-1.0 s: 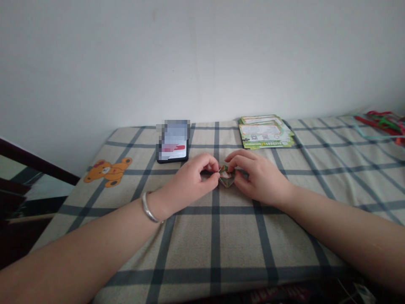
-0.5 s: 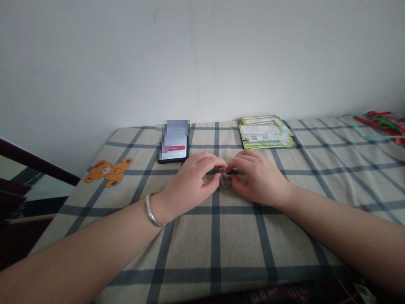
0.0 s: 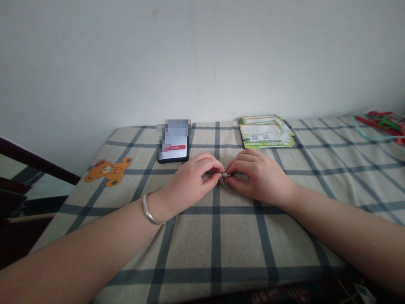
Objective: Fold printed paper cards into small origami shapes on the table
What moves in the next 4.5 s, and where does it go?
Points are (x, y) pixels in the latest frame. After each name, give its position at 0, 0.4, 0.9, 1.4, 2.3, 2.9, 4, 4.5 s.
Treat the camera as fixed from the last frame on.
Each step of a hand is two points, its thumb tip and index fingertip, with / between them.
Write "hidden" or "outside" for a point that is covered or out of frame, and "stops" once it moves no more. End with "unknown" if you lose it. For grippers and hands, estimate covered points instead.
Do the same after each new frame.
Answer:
left hand: (217, 174)/(223, 174) (218, 175)/(224, 176) (220, 176)/(227, 178) (220, 176)/(225, 178) (219, 178)/(221, 179) (219, 178)/(220, 179) (219, 181)/(217, 182) (219, 183)/(216, 184)

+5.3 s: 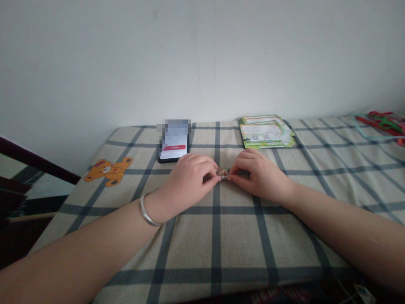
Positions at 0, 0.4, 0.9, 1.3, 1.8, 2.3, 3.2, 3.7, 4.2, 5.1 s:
left hand: (219, 178)/(214, 180) (220, 177)/(212, 179) (219, 177)/(211, 179) (219, 178)/(212, 175) (215, 183)/(224, 182) (214, 188)/(217, 185) (205, 186)/(211, 184) (200, 184)/(211, 183) (208, 182)/(207, 181) (210, 179)/(211, 179)
right hand: (230, 177)/(233, 178) (230, 176)/(230, 177) (227, 175)/(234, 175) (227, 176)/(234, 175) (231, 177)/(228, 178) (230, 186)/(225, 185) (242, 184)/(235, 185) (244, 181)/(239, 184) (246, 174)/(239, 180) (238, 183)/(231, 177)

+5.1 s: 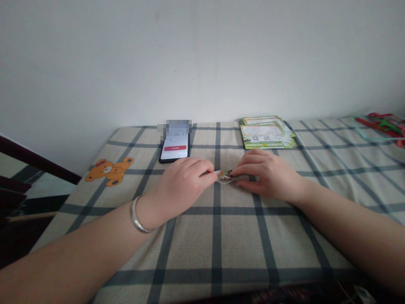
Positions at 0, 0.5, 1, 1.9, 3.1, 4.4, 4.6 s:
small folded paper origami boat: (224, 177) (224, 175) (225, 149) (203, 120) stops
printed paper card with green border and orange text: (268, 134) (268, 134) (268, 134) (268, 134) (270, 132) (228, 166) (228, 164)
left hand: (212, 180)/(212, 180) (210, 175)/(212, 176) (210, 175)/(213, 172) (212, 179)/(216, 175) (214, 180)/(218, 177) (220, 196)/(219, 180) (220, 186)/(218, 184)
right hand: (239, 184)/(232, 178) (240, 183)/(235, 183) (238, 155)/(239, 156) (218, 123)/(212, 120) (253, 146)/(253, 144) (256, 179)/(252, 181) (256, 178)/(252, 178)

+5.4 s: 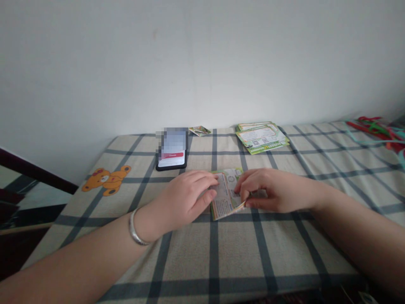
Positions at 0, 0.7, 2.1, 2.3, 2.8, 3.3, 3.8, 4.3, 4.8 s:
left hand: (217, 193)/(220, 185) (220, 207)/(223, 181) (212, 191)/(217, 185) (213, 192)/(217, 185) (212, 193)/(215, 181) (212, 193)/(216, 181) (213, 193)/(215, 179) (210, 187)/(214, 180) (210, 179)/(214, 176)
right hand: (247, 204)/(244, 209) (240, 189)/(242, 189) (233, 177)/(237, 174) (232, 178)/(237, 173) (233, 175)/(236, 175) (231, 179)/(235, 176) (231, 180)/(235, 178) (231, 179)/(235, 179) (230, 176)/(231, 174)

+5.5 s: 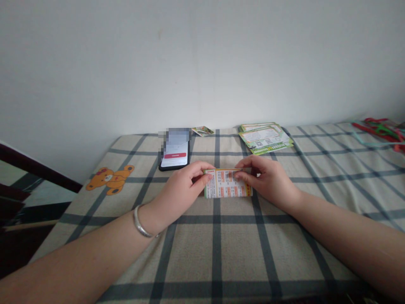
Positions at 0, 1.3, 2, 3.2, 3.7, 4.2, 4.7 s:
left hand: (210, 176)/(214, 171) (210, 174)/(212, 167) (209, 173)/(213, 170) (211, 185)/(221, 183) (208, 196)/(219, 190) (205, 208)/(218, 200) (207, 212)/(221, 204)
right hand: (236, 175)/(236, 172) (236, 172)/(234, 166) (235, 171)/(234, 168) (236, 173)/(235, 172) (234, 198)/(228, 197) (233, 200)/(227, 200) (234, 202)/(228, 203)

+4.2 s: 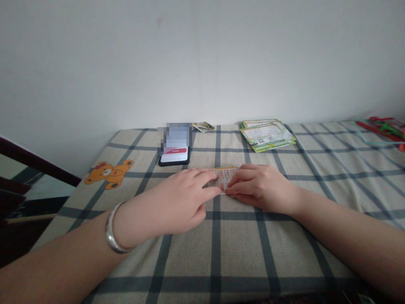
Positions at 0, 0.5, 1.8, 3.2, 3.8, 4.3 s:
left hand: (205, 204)/(219, 197) (207, 209)/(222, 201) (202, 194)/(213, 204) (216, 194)/(219, 191) (214, 187)/(213, 188) (211, 186)/(211, 187)
right hand: (234, 197)/(228, 197) (235, 198)/(228, 199) (251, 196)/(255, 204) (250, 191)/(240, 186) unknown

